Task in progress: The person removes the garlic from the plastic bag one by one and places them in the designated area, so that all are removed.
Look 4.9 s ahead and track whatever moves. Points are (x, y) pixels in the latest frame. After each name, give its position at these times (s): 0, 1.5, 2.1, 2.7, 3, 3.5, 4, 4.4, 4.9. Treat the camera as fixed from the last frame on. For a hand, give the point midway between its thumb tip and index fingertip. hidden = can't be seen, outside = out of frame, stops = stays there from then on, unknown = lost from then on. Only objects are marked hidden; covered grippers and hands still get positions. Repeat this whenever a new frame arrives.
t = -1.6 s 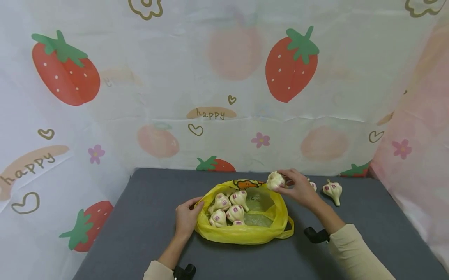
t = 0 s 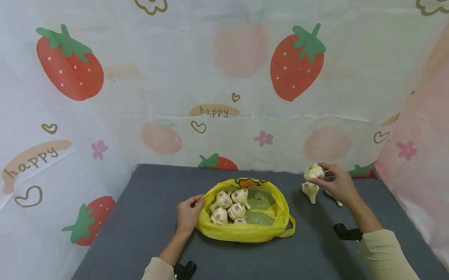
white garlic bulb with purple marks: (314, 173) (327, 193) (327, 200) stops
right hand: (305, 170) (316, 187) (315, 193) (313, 193) (314, 193) (314, 184) (300, 181) (287, 180) (272, 183)

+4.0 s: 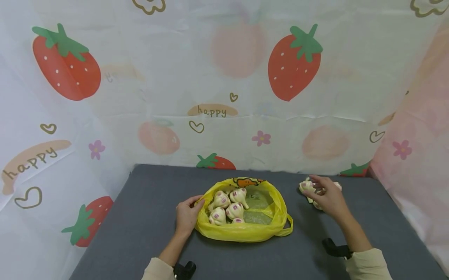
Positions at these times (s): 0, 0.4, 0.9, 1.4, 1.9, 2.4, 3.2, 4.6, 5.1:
right hand: (298, 180) (284, 179) (270, 183) (258, 187) (249, 192) (242, 198) (234, 213) (231, 219) (234, 211)

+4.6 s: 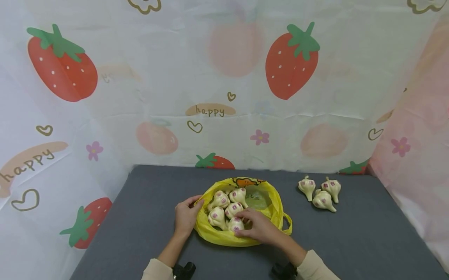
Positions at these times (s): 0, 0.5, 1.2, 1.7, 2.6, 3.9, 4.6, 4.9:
white garlic bulb with purple marks: (236, 226) (237, 219) (246, 207) (254, 201) (286, 190) (332, 192) (344, 202) (348, 204)
right hand: (230, 219) (233, 210) (242, 200) (250, 195) (281, 184) (325, 186) (335, 193) (338, 195)

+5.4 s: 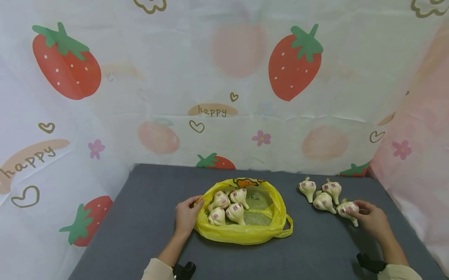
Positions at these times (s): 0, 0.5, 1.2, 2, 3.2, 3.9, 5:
right hand: (339, 200) (338, 200) (344, 195) (321, 186) (269, 184) (251, 189) (230, 203)

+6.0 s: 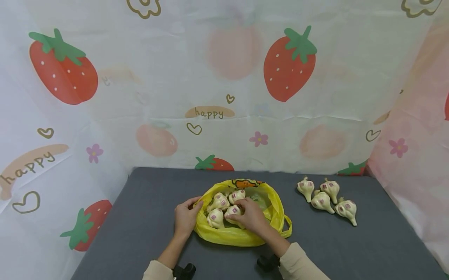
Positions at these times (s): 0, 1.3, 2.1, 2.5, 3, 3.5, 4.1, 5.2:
white garlic bulb with purple marks: (234, 215) (248, 200) (262, 189) (270, 185) (279, 184) (287, 187) (291, 192) (291, 194)
right hand: (227, 206) (241, 194) (256, 183) (263, 179) (272, 178) (280, 179) (282, 184) (283, 186)

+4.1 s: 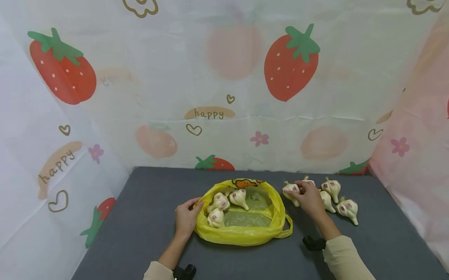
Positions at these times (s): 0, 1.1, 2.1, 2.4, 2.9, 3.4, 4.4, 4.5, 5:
right hand: (283, 183) (284, 185) (280, 178) (274, 178) (262, 180) (249, 184) (236, 191) (235, 191) (231, 190)

